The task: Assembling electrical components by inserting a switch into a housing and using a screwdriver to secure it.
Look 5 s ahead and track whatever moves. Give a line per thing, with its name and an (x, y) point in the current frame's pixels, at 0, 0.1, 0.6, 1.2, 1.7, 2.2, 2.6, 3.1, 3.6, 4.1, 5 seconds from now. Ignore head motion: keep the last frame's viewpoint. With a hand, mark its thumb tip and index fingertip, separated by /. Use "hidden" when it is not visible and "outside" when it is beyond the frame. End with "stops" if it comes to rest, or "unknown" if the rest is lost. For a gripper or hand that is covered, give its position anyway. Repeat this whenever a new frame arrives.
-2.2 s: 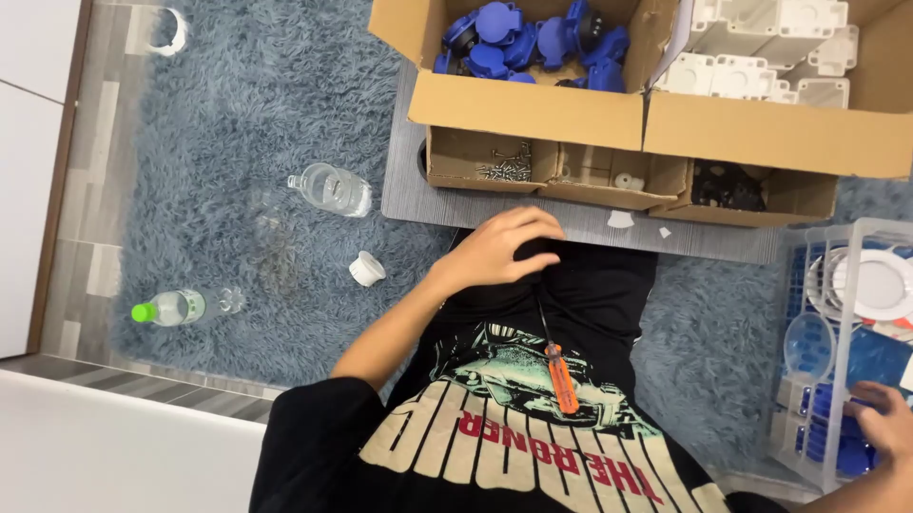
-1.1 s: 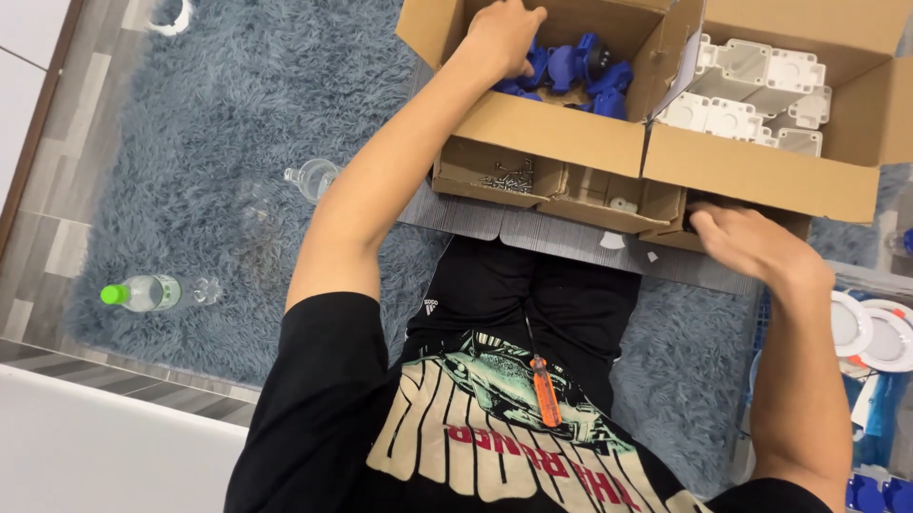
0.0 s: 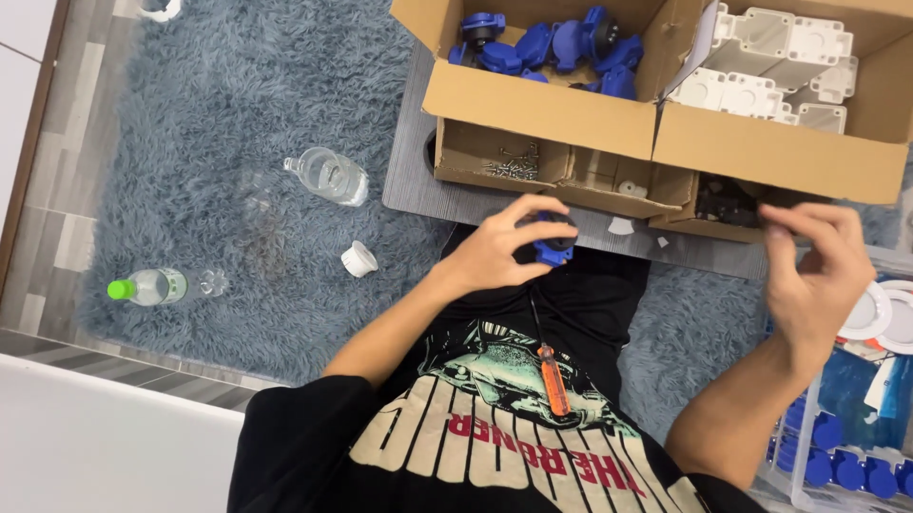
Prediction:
blue socket with black terminal back: (551, 241) (546, 238) (550, 231) (566, 222) (577, 212) (577, 219) (577, 226) stops
black rubber gasket: hidden (754, 230) (652, 245) (608, 250) (593, 235) (580, 217) (579, 220) (581, 219) (581, 224) stops
left hand: (541, 266)/(571, 234) (540, 262)/(563, 235) (546, 252)/(566, 227) (562, 243)/(572, 227) (574, 243)/(579, 223) (568, 235)/(576, 227) (563, 226)/(573, 226) (565, 227)/(573, 224) (567, 233)/(572, 226) stops
right hand: (771, 223)/(771, 209) (769, 242)/(772, 231) (662, 266)/(671, 254) (630, 256)/(634, 245) (610, 244)/(613, 239) (597, 235)/(600, 232) (591, 227)/(591, 224) (593, 224)/(592, 221) (592, 227)/(592, 225) (592, 235)/(594, 232) (590, 237)/(589, 233)

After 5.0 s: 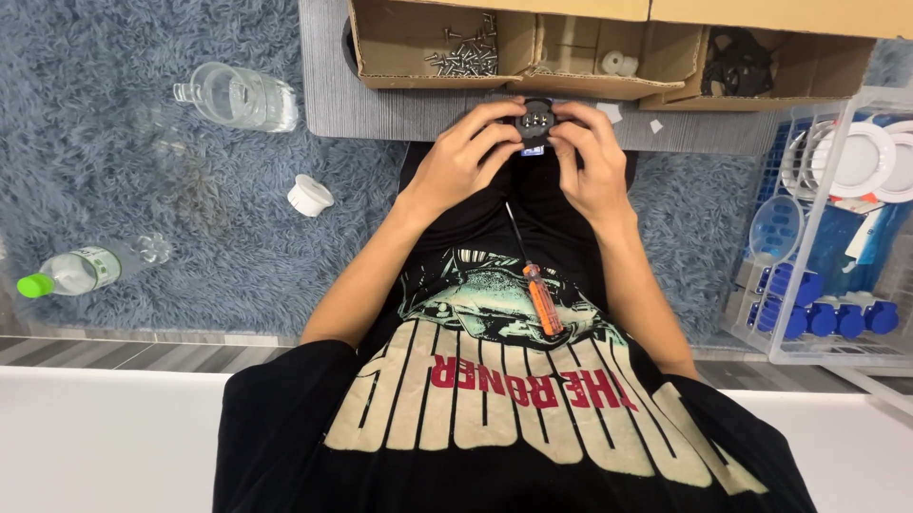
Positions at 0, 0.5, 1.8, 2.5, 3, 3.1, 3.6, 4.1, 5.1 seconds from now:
black rubber gasket: (535, 123) (535, 130) (532, 128) (532, 129) (529, 124) (529, 126) (534, 142) stops
left hand: (521, 138)/(518, 138) (527, 146)/(520, 145) (522, 140)/(512, 139) (515, 148)/(513, 144) (528, 161)/(508, 125) (528, 160)/(509, 116) (533, 165)/(521, 120) (530, 163)/(522, 126) (519, 131)/(527, 112)
right hand: (551, 132)/(550, 127) (556, 117)/(551, 112) (549, 142)/(548, 130) (549, 147)/(539, 146) (550, 144)/(542, 144) (550, 144)/(543, 144) (561, 120)/(556, 110) (559, 120)/(560, 114) (561, 123)/(561, 119)

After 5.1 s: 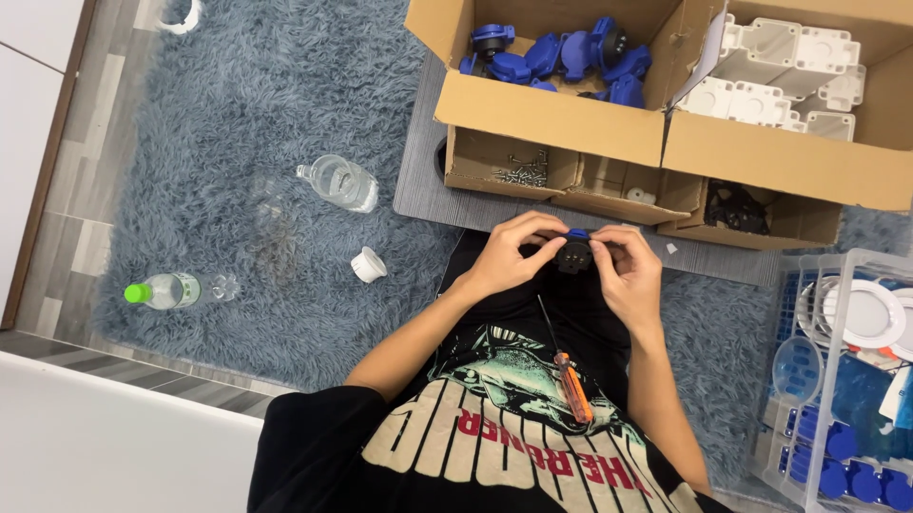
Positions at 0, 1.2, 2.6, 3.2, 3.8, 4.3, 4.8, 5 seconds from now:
blue socket with black terminal back: (573, 251) (572, 249) (545, 246) (546, 242) (543, 242) (560, 262) stops
black rubber gasket: (573, 252) (572, 252) (542, 245) (545, 242) (550, 242) (572, 262) (580, 260) hidden
white plastic housing: (825, 53) hidden (807, 60) (817, 83) (806, 181) (605, 252) stops
left hand: (559, 241)/(567, 228) (572, 276)/(571, 219) (545, 278)/(550, 222) (545, 275)/(555, 214) (546, 273)/(550, 214) (563, 282)/(572, 229) stops
right hand: (594, 241)/(593, 237) (599, 240)/(597, 232) (803, 96)/(815, 73) (796, 106)/(835, 69) (828, 196)/(873, 135) (624, 259)/(623, 219) (613, 259)/(610, 222) (608, 261)/(609, 220)

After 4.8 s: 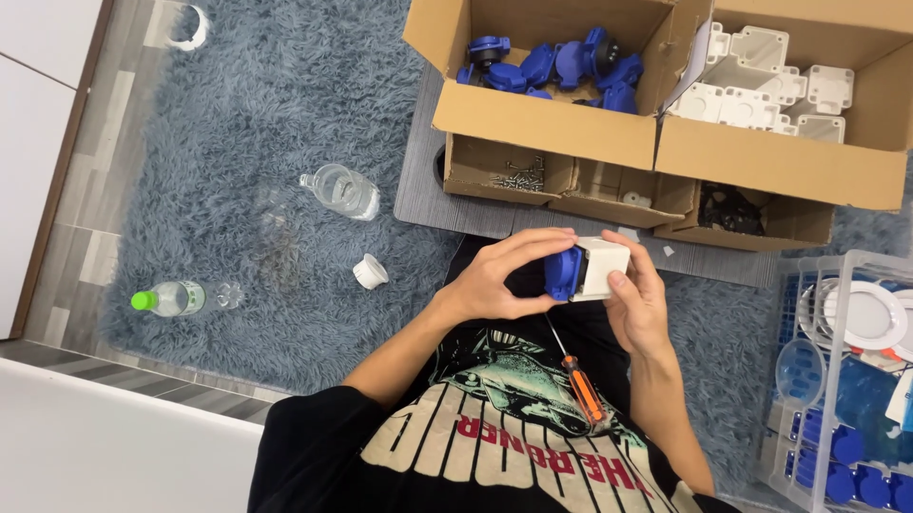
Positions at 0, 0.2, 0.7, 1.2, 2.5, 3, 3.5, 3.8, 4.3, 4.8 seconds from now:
blue socket with black terminal back: (564, 274) (564, 273) (564, 280) (548, 304) (541, 266) (540, 257) (527, 251) (526, 248) (530, 252) (531, 257)
white plastic housing: (602, 268) (600, 268) (599, 273) (575, 289) (539, 240) (539, 234) (531, 228) (533, 227) (534, 230) (538, 233)
small white round plug: hidden hidden hidden hidden hidden hidden (614, 191) (587, 245) (564, 245) (566, 251)
left hand: (564, 295)/(571, 242) (566, 295)/(575, 242) (574, 307)/(578, 249) (556, 333)/(575, 259) (556, 277)/(534, 231) (556, 262)/(539, 220) (545, 247)/(537, 215) (542, 241)/(537, 213) (545, 247)/(541, 217) (553, 258)/(547, 222)
right hand: (612, 271)/(609, 234) (607, 273)/(608, 233) (599, 280)/(607, 235) (591, 292)/(594, 256) (592, 190)/(595, 210) (578, 182)/(597, 211) (607, 203)/(619, 195) (577, 250)/(589, 233) (567, 257)/(565, 237) (564, 260)/(569, 252)

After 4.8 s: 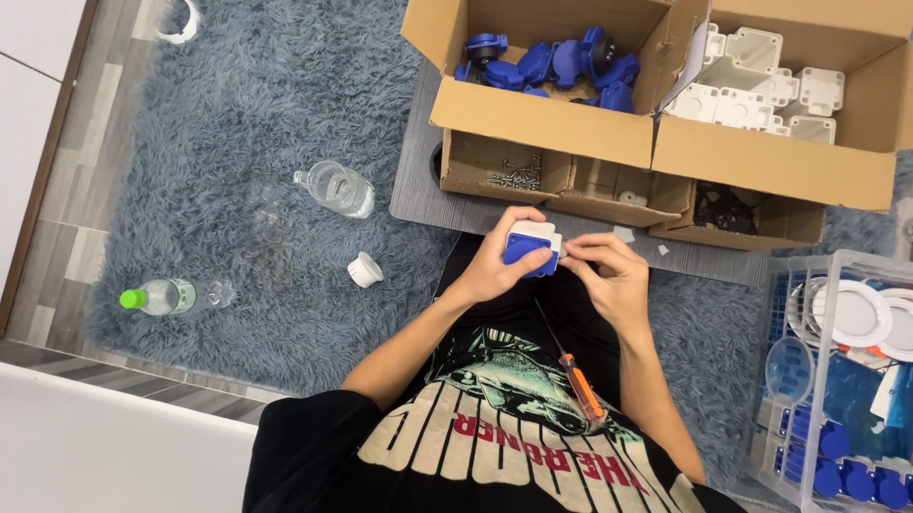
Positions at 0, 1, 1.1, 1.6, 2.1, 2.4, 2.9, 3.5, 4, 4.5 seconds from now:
blue socket with black terminal back: (529, 255) (554, 298) (553, 300) (539, 248) (546, 233) (546, 228) (552, 227) (557, 227) (557, 228) (565, 230)
white plastic housing: (536, 231) (556, 274) (556, 275) (536, 268) (539, 252) (540, 246) (544, 243) (545, 243) (543, 244) (553, 246)
orange-handled screwdriver: (576, 379) (576, 379) (576, 379) (582, 383) (581, 377) (611, 311) (708, 282) (584, 200) (598, 202) (705, 247)
left hand: (551, 257)/(545, 221) (574, 306)/(571, 257) (571, 309)/(571, 259) (564, 287)/(547, 226) (560, 255)/(548, 208) (559, 253)/(545, 206) (544, 253)/(540, 207) (554, 249)/(544, 206) (557, 250)/(545, 206) (523, 214)/(508, 175)
right hand: (562, 258)/(566, 250) (582, 250)/(570, 273) (580, 254)/(569, 277) (581, 365)/(548, 360) (593, 378)/(563, 367) (597, 328)/(601, 301) (737, 304)/(811, 300) (574, 214)/(618, 208) (583, 209)/(628, 204) (708, 259)/(759, 265)

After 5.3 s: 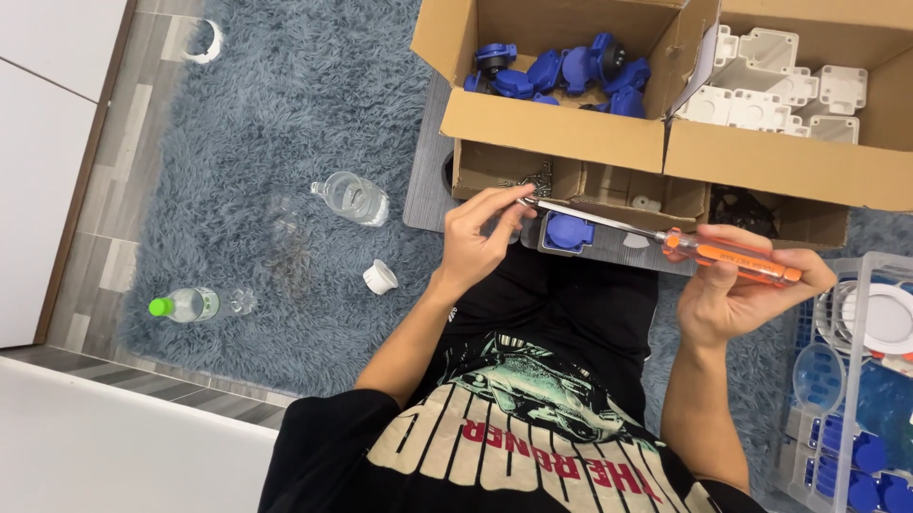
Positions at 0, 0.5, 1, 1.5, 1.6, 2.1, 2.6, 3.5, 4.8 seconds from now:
orange-handled screwdriver: (708, 251) (717, 244) (724, 247) (718, 251) (718, 250) (717, 252) (711, 254) (755, 225) (683, 171)
small metal screw: (526, 201) (542, 184) (539, 188) (533, 203) (535, 205) (534, 214) (530, 217) (563, 250) hidden
left hand: (521, 210)/(531, 190) (519, 171)/(527, 150) (516, 195)/(526, 178) (516, 209)/(523, 199) (522, 212)/(521, 203) (520, 221)/(520, 211) (521, 223)/(520, 212) (558, 258)/(557, 251) (580, 253)/(568, 227)
right hand: (725, 265)/(776, 264) (742, 252)/(785, 261) (749, 256)/(794, 259) (746, 263)/(790, 261) (746, 260)/(792, 258) (744, 261)/(788, 257) (721, 259)/(775, 260) (763, 219)/(882, 188) (672, 178)/(741, 126)

